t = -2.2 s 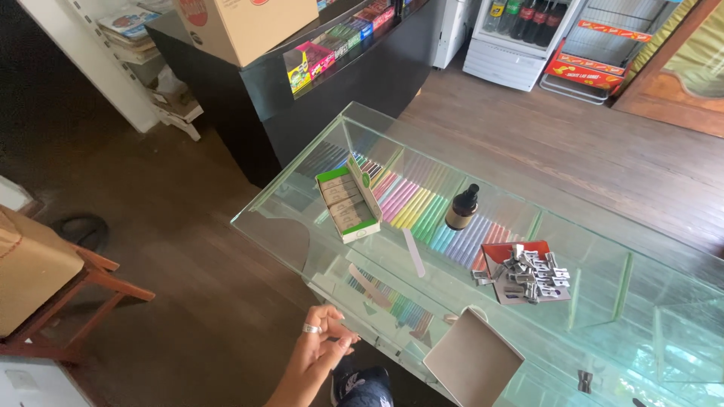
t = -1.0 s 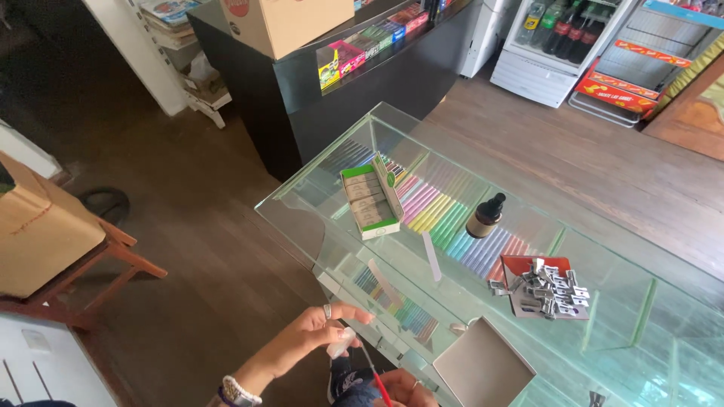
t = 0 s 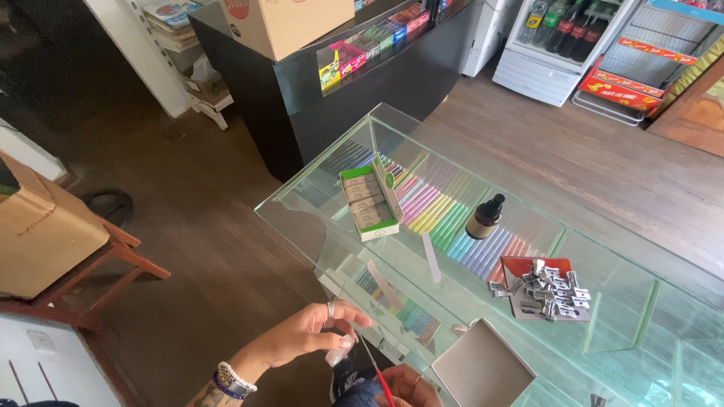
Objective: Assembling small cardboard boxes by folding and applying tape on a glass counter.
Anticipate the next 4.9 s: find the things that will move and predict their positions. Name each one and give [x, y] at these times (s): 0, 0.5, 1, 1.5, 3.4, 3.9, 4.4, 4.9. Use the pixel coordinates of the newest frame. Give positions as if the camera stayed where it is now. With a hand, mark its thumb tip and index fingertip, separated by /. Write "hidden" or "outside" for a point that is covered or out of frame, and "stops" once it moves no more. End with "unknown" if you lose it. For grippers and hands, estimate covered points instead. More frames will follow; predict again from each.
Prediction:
red-handled scissors: [381, 376] [377, 374] [376, 386] hidden outside outside stops
roll of clear tape: [339, 349] [338, 350] [333, 364] [355, 339] [360, 326] stops
small piece of clear tape: hidden hidden hidden [377, 291] [509, 346] [554, 378] [582, 385] [593, 391]
left hand: [346, 342]/[370, 329] [349, 332]/[367, 327] [349, 343]/[370, 328] [366, 315]/[376, 288] [476, 340]/[484, 324] [531, 377]/[552, 368] [501, 360]/[519, 341] [555, 333]/[584, 321]
right hand: [373, 393]/[374, 378] [373, 385]/[369, 373] [412, 384]/[393, 388] unknown

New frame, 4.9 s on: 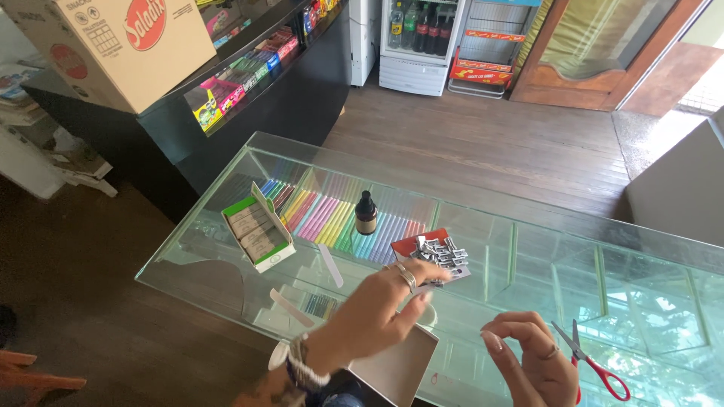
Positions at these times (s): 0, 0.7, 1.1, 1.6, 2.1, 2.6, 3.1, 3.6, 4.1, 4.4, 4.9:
shallow grey cardboard box: [396, 364] [421, 370] [420, 371] [415, 367] [417, 366] [416, 366] [412, 368] [411, 368] [411, 367] [399, 365] [400, 363]
small piece of clear tape: [475, 333] [465, 318] [461, 311] [464, 307] [464, 310] [453, 311] hidden hidden hidden hidden hidden
left hand: [428, 296]/[449, 278] [405, 332]/[409, 320] [405, 333]/[416, 299] [394, 328]/[408, 298] [405, 321]/[407, 299] [403, 316]/[406, 309] [408, 317]/[413, 302] [408, 321]/[418, 303] [409, 329]/[414, 294] [406, 313]/[404, 314] [391, 317]/[404, 323]
right hand: [487, 340]/[488, 343] [466, 378]/[478, 366] [453, 360]/[463, 321] [456, 357]/[465, 322] [454, 357]/[465, 321] [456, 360]/[456, 323] [445, 369]/[455, 348] [435, 373]/[442, 353] [433, 369]/[442, 342] [433, 371]/[447, 335] [431, 370]/[438, 337]

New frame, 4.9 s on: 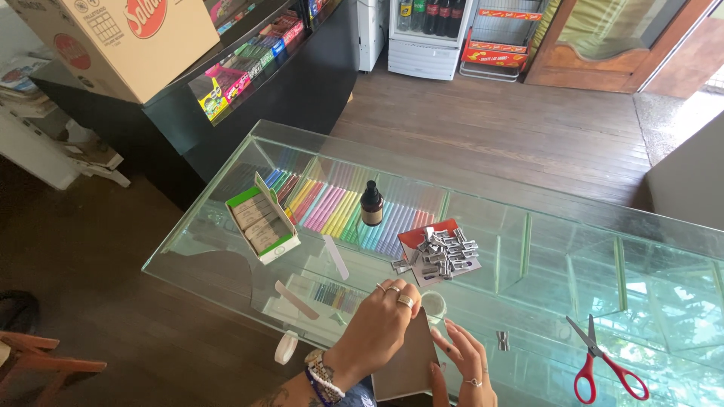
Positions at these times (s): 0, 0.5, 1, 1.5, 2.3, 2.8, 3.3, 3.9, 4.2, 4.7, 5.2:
left hand: [397, 309]/[410, 316] [403, 313]/[400, 282] [404, 339]/[428, 315] [378, 307]/[391, 303] [402, 312]/[387, 289] [396, 314]/[389, 289] [400, 313]/[393, 307] [403, 326]/[392, 296] [397, 331]/[389, 291] [394, 312]/[390, 284] [397, 308]/[394, 282]
right hand: [437, 363]/[445, 330] [427, 354]/[446, 316] [419, 362]/[421, 346] [424, 356]/[424, 335] [420, 346]/[437, 310] [419, 338]/[426, 307] [426, 335]/[428, 302] [419, 328]/[417, 330] [417, 334]/[413, 324] [411, 346]/[411, 319] [408, 349]/[406, 318]

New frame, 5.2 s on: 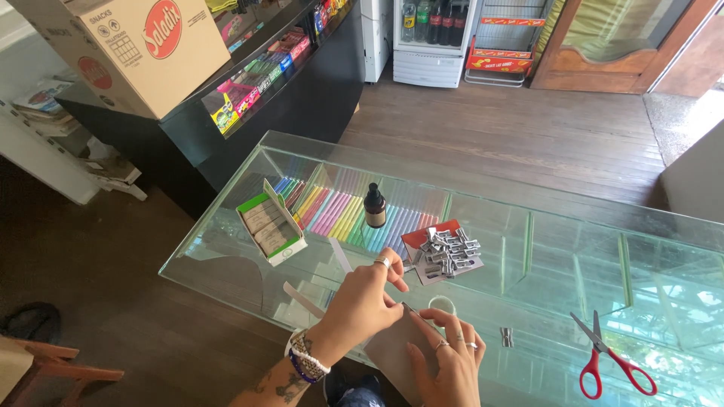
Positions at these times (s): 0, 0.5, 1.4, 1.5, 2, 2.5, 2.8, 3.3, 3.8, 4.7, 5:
shallow grey cardboard box: [403, 354] [398, 358] [393, 362] [393, 362] [393, 364] [393, 364] [393, 364] [393, 364] [393, 364] [397, 354] [401, 337]
small piece of clear tape: hidden hidden [418, 311] [418, 312] [406, 305] [415, 314] [420, 317] [425, 290] [430, 291] [397, 326] hidden
left hand: [400, 305]/[397, 279] [397, 308]/[397, 291] [402, 318]/[375, 282] [409, 316]/[374, 281] [394, 308]/[351, 283] [411, 322]/[362, 278] [409, 320]/[358, 277] [395, 296]/[393, 270] [427, 297]/[420, 294] [388, 335]/[375, 316] [399, 324]/[388, 309]
right hand: [413, 347]/[410, 315] [417, 353]/[409, 318] [418, 347]/[424, 319] [417, 350]/[423, 319] [415, 369]/[462, 317] [425, 313]/[416, 312] [432, 319]/[412, 310] [438, 298]/[434, 300] [439, 295]/[436, 287] [415, 374]/[425, 354] [407, 365]/[423, 364]

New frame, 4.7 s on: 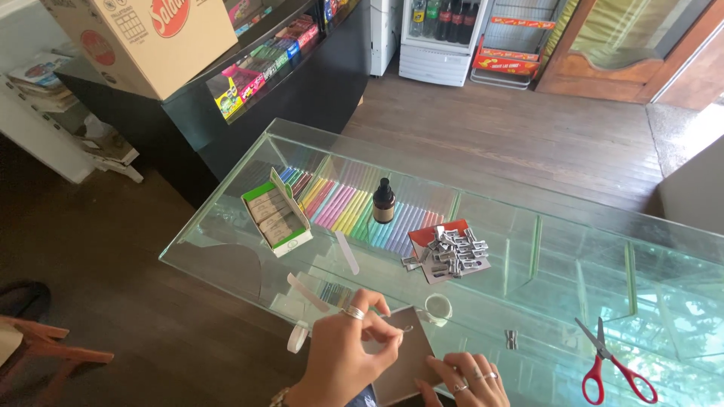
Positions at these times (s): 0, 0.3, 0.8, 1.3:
shallow grey cardboard box: [402, 355] [409, 339] stops
left hand: [398, 337]/[385, 317] [407, 326]/[398, 311] [424, 337]/[421, 321] [428, 337]/[428, 323]
right hand: [419, 376]/[431, 357] [413, 367]/[429, 368] [446, 359]/[458, 323] [446, 357]/[463, 323]

